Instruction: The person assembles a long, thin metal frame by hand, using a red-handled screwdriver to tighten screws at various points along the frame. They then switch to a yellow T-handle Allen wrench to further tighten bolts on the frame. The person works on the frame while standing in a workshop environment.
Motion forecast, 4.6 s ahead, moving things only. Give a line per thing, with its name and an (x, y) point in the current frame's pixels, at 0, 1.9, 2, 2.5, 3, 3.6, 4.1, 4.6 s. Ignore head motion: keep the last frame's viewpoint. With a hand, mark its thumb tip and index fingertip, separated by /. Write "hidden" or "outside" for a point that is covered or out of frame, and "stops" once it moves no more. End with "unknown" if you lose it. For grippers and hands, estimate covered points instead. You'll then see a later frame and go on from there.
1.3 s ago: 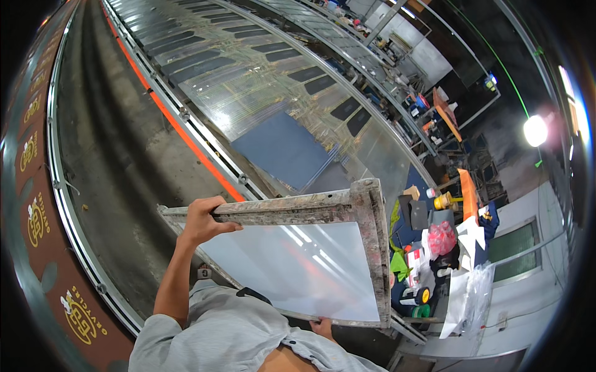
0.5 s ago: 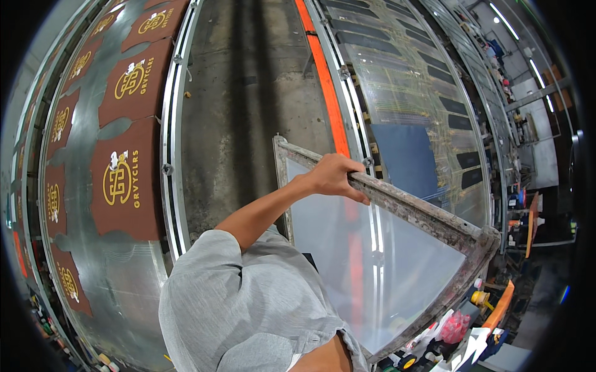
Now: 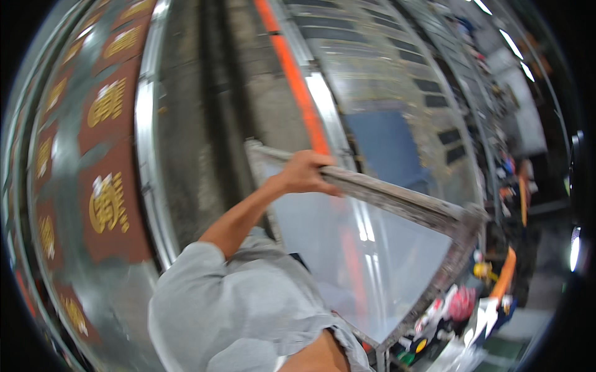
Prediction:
metal screen-printing frame with white mesh: (359, 242) (308, 259) (305, 263) (334, 294) (332, 297) (327, 292) (324, 287) (322, 287)
left hand: (338, 195)/(331, 177) (217, 106)/(227, 120) (214, 111)/(225, 122) (275, 167)/(276, 175) (309, 229)/(315, 226) (313, 235)/(321, 228) (305, 223)/(308, 221) (306, 220)/(307, 220)
right hand: (328, 310)/(324, 308) (346, 310)/(346, 310) (348, 314)/(347, 314) (340, 305)/(350, 306) (333, 296)/(336, 294) (326, 298)/(330, 297) (323, 292)/(328, 291) (320, 291)/(323, 288)

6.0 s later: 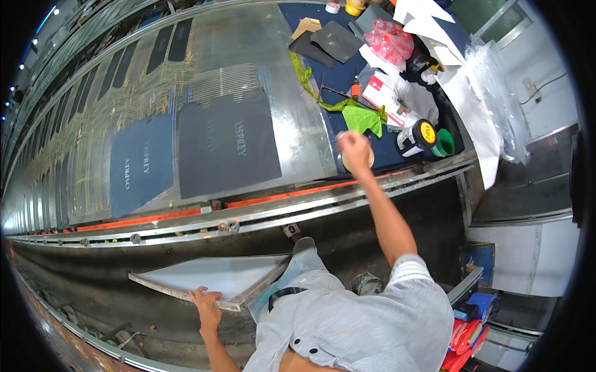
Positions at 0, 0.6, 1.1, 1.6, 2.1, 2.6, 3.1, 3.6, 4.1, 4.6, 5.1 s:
metal screen-printing frame with white mesh: (216, 277) (209, 290) (193, 304) (185, 319) (187, 322) (189, 321) (188, 319) (191, 325) (173, 318) (160, 310) (155, 309)
red-handled screwdriver: (356, 88) (375, 87) (347, 49) (156, 300) (167, 338) (169, 331) (173, 354) (171, 342) (166, 367) (160, 370) (162, 369)
left hand: (216, 306)/(220, 297) (220, 320)/(222, 307) (220, 308)/(221, 302) (225, 318)/(209, 309) (218, 309)/(217, 317) (216, 305)/(216, 313) (214, 302)/(214, 308) (209, 300)/(211, 305) (217, 304)/(220, 309) (220, 303)/(222, 305) (220, 309)/(223, 315)
right hand: (337, 142)/(337, 145) (371, 82)/(374, 88) (355, 43)/(340, 43) (117, 310)/(128, 313) (142, 340)/(149, 340) (142, 335)/(147, 333) (172, 359)/(161, 357) (138, 343)/(146, 338) (149, 359)/(159, 348) (166, 364)/(172, 357) (168, 365)/(171, 363)

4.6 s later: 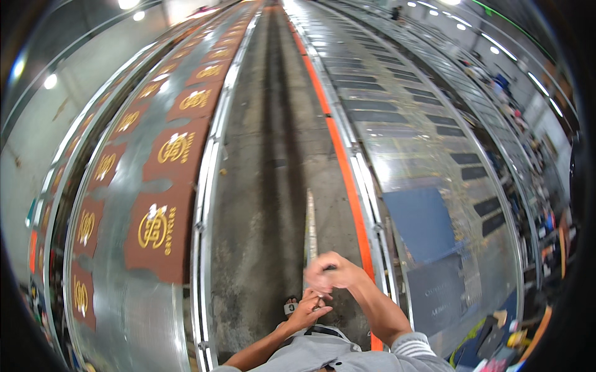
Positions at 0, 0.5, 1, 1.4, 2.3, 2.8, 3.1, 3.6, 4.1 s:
metal screen-printing frame with white mesh: (310, 240) (313, 236) (315, 233) (309, 267) (290, 264) (298, 268) (302, 260) (309, 254) (307, 255)
red-handled screwdriver: (322, 279) (317, 281) (314, 275) (328, 273) (326, 284) (335, 277) (330, 264) (324, 262) (318, 261)
left hand: (329, 310)/(323, 309) (321, 307)/(312, 309) (318, 308)/(314, 303) (313, 312)/(315, 301) (325, 303)/(324, 295) (333, 297)/(325, 292) (326, 298)/(320, 292) (328, 296)/(319, 294) (321, 301)/(320, 297)
right hand: (316, 279)/(316, 283) (303, 274)/(298, 274) (300, 263)/(301, 261) (320, 259)/(324, 263) (350, 272)/(339, 268) (338, 247)/(341, 256) (326, 242)/(330, 237) (328, 241)/(319, 231) (316, 249)/(316, 234)

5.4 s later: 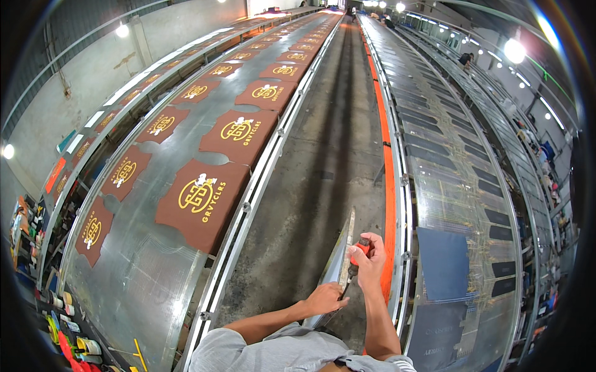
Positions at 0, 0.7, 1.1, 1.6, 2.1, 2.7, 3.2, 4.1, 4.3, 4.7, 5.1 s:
red-handled screwdriver: (357, 258) (355, 259) (357, 258) (356, 261) (352, 258) (357, 259) (357, 261) (411, 266) (415, 265) stops
right hand: (354, 247)/(362, 235) (352, 251)/(357, 236) (349, 250)/(358, 236) (359, 248)/(357, 235) (349, 246)/(358, 234) (359, 243)/(360, 235) (362, 243)/(358, 233) (437, 249)/(431, 238) (439, 249)/(432, 238) stops

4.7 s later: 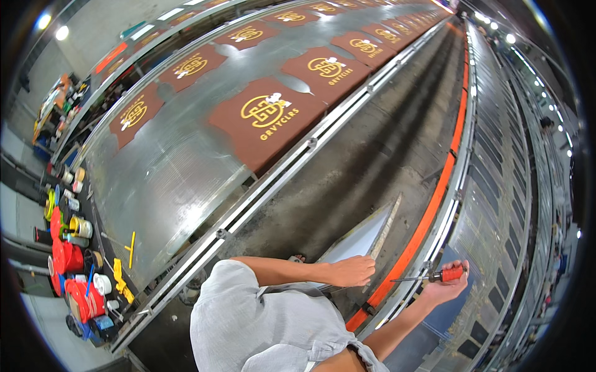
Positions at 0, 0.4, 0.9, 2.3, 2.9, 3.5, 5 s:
metal screen-printing frame with white mesh: (361, 243) (361, 244) (360, 244) (352, 251) (352, 251) (352, 251) (363, 247)
red-handled screwdriver: (440, 276) (439, 275) (437, 276) (445, 268) (441, 265) (433, 269) (396, 268)
left hand: (367, 282)/(366, 275) (367, 280)/(361, 274) (363, 282)/(361, 280) (241, 201)/(241, 200) (240, 211)/(242, 207) (251, 211)/(247, 206) (353, 287)/(361, 275)
right hand: (467, 273)/(465, 259) (467, 272)/(465, 259) (464, 273)/(462, 259) (468, 254)/(466, 242) (467, 259)/(463, 247) (461, 267)/(457, 253) (400, 262)/(416, 258)

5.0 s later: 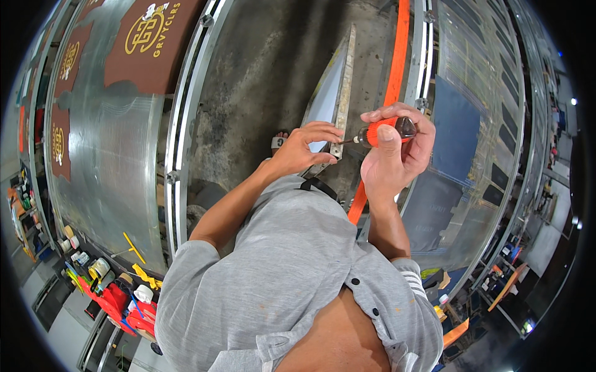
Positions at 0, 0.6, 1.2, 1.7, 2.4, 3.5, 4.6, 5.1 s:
metal screen-printing frame with white mesh: (332, 102) (335, 102) (334, 100) (335, 90) (340, 86) (336, 94) stops
red-handled screwdriver: (375, 135) (377, 150) (382, 140) (360, 140) (370, 136) (381, 140) (392, 138) (390, 164)
left hand: (335, 164)/(339, 143) (337, 164)/(343, 144) (334, 159)/(342, 143) (333, 139)/(345, 129) (322, 154)/(338, 141) (342, 160)/(352, 141) (341, 164)/(338, 139) (341, 163)/(340, 137)
right hand: (378, 124)/(403, 111) (367, 140)/(393, 127) (400, 119)/(398, 113) (355, 118)/(353, 114) (363, 121)/(357, 112) (370, 155)/(367, 138) (401, 148)/(394, 133) (374, 169)/(372, 158)

